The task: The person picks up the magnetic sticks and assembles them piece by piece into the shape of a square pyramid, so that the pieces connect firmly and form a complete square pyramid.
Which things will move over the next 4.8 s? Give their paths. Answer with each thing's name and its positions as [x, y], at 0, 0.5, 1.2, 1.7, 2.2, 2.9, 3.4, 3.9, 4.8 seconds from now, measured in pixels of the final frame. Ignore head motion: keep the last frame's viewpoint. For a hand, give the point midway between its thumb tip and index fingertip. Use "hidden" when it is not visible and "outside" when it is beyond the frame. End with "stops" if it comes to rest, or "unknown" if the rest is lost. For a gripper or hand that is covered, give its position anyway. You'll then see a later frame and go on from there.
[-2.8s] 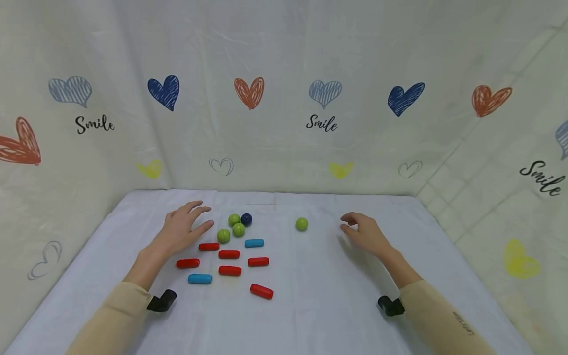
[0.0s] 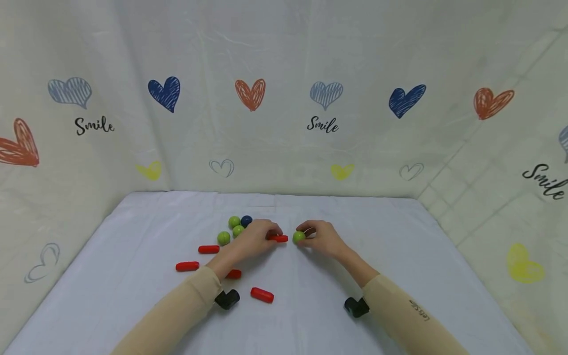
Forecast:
red magnetic stick: [279, 239] [282, 237] [281, 236] [282, 237] [283, 237] [286, 237] [286, 238] [286, 238] [289, 245]
green magnetic ball: [224, 238] [224, 238] [224, 238] [224, 238] [224, 238] [224, 238] [224, 237] [224, 235] [246, 239]
left hand: [287, 240] [290, 237] [287, 237] [273, 234] [247, 231] [223, 229] [235, 235] [235, 234] [256, 240]

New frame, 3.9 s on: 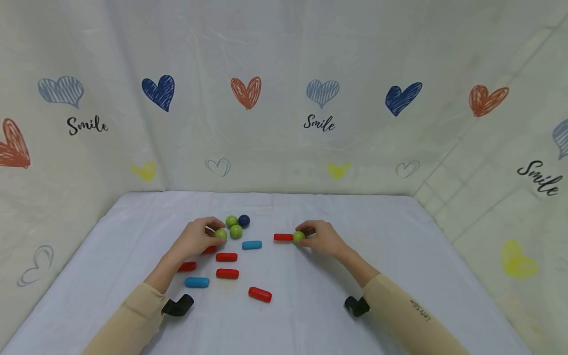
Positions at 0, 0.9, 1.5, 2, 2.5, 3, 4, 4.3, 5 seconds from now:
green magnetic ball: [299, 238] [303, 243] [301, 250] [299, 254] [300, 254] [299, 253] hidden hidden hidden
red magnetic stick: [283, 237] [287, 244] [285, 251] [282, 255] [284, 255] [283, 255] [280, 255] [280, 255] [286, 252]
green magnetic ball: [221, 235] [243, 239] [258, 253] [266, 256] [267, 256] [266, 256] [267, 255] [267, 255] [275, 250]
left hand: [232, 234] [253, 240] [268, 253] [275, 257] [276, 256] [276, 256] [276, 255] [273, 255] [268, 247]
right hand: [305, 238] [310, 244] [307, 250] [304, 254] [305, 255] [302, 252] [286, 256] [287, 256] [293, 252]

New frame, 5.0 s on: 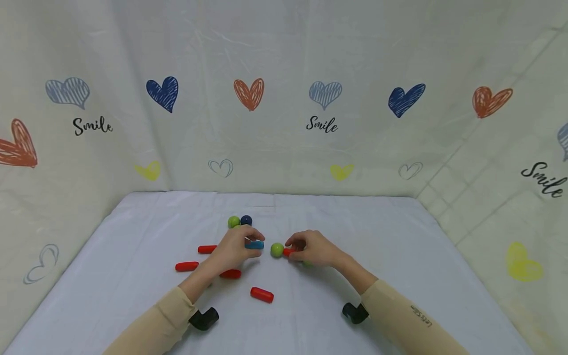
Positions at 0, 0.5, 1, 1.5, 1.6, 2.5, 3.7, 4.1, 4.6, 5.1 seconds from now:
green magnetic ball: hidden [311, 263] [314, 267] [313, 267] [312, 268] [306, 270] [302, 269] stops
red magnetic stick: [288, 252] [294, 251] [298, 249] [301, 249] [301, 249] [302, 254] stops
green magnetic ball: [277, 250] [283, 246] [290, 241] [294, 240] stops
blue magnetic stick: [255, 246] [255, 246] [255, 246] [255, 244] [255, 244] [259, 247] [275, 242] [278, 240] stops
left hand: [270, 247] [265, 246] [265, 247] [266, 247] [266, 247] [269, 249] [285, 243] stops
right hand: [295, 253] [299, 251] [301, 244] stops

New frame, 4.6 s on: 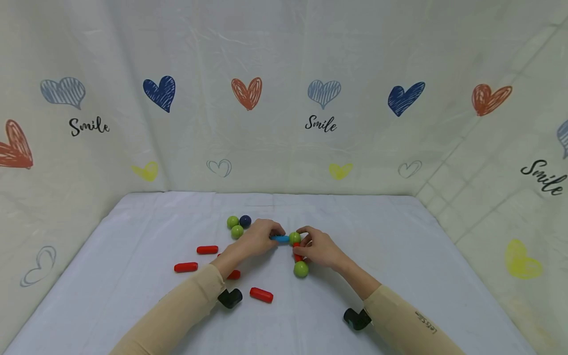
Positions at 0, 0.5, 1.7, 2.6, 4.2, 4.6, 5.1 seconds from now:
green magnetic ball: [237, 232] [237, 232] hidden [236, 230] [242, 237] [248, 239] [254, 240]
left hand: [289, 240] [287, 240] [263, 229] [247, 230] [252, 237] [258, 238] [265, 240]

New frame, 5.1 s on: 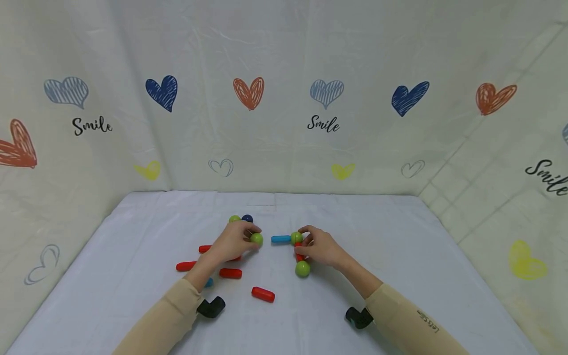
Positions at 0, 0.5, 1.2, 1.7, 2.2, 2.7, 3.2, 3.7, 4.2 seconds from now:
green magnetic ball: [257, 240] [265, 241] [265, 240] [265, 240] [266, 240] [265, 240] [267, 239] [273, 235] [278, 232]
left hand: [267, 240] [274, 241] [275, 240] [275, 240] [275, 240] [275, 240] [272, 239] [266, 238] [254, 242]
right hand: [304, 243] [304, 242] [304, 242] [304, 233] [295, 234] [293, 237] [296, 238] [301, 238] [305, 237]

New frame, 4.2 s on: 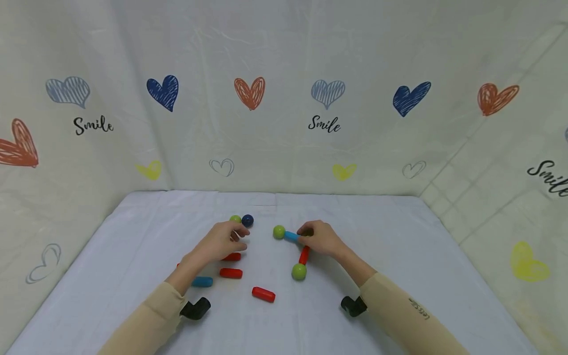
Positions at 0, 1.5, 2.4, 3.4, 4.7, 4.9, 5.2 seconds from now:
green magnetic ball: [299, 272] [289, 269] [283, 267] [278, 263] stops
red magnetic stick: [304, 256] [303, 260] [299, 261] [296, 261] stops
blue magnetic stick: [292, 237] [303, 239] [306, 241] stops
green magnetic ball: [279, 232] [294, 229] [300, 230] stops
red magnetic stick: [232, 257] [235, 256] [246, 246] [271, 237] [291, 232] stops
left hand: [255, 242] [245, 259] [257, 250] [282, 240] [299, 234] stops

